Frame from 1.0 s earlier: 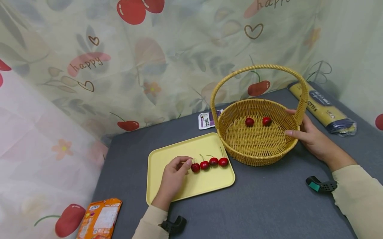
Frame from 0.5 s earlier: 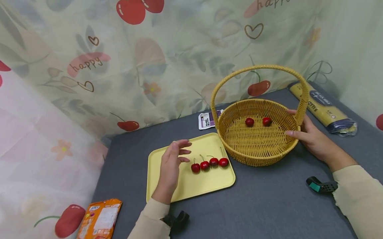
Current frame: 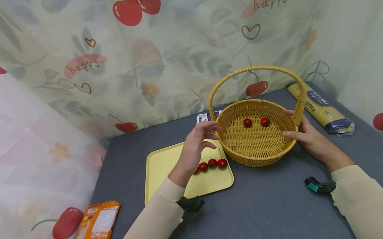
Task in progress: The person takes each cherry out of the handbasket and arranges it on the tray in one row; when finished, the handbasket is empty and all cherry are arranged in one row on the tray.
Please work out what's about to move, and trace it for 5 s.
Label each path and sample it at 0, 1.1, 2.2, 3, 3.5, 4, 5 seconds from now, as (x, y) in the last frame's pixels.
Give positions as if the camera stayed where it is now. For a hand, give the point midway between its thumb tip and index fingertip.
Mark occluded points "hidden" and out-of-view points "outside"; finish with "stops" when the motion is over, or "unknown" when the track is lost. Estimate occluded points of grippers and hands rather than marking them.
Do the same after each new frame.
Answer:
red cherry: (248, 123) (248, 123) (251, 124) (241, 117) (220, 132) (196, 142) (182, 166)
left hand: (209, 124) (242, 101) (253, 124) (244, 115) (223, 130) (199, 141) (185, 163)

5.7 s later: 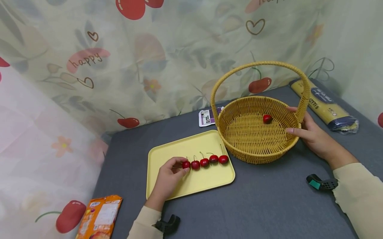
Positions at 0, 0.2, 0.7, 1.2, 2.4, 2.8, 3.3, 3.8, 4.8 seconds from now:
red cherry: (267, 119) (267, 119) (267, 119) (267, 119) (267, 119) (267, 119) (267, 119) (267, 119) (260, 114)
left hand: (189, 163) (189, 163) (188, 161) (179, 149) (224, 116) (238, 108) (255, 99) (267, 108) (262, 113)

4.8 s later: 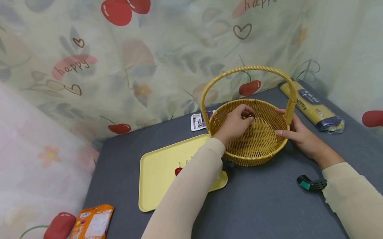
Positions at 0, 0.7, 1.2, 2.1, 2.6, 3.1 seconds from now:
red cherry: (251, 117) (230, 120) (211, 135) (178, 157) (166, 166) (168, 171)
left hand: (252, 115) (231, 117) (215, 131) (181, 155) (170, 164) (171, 168)

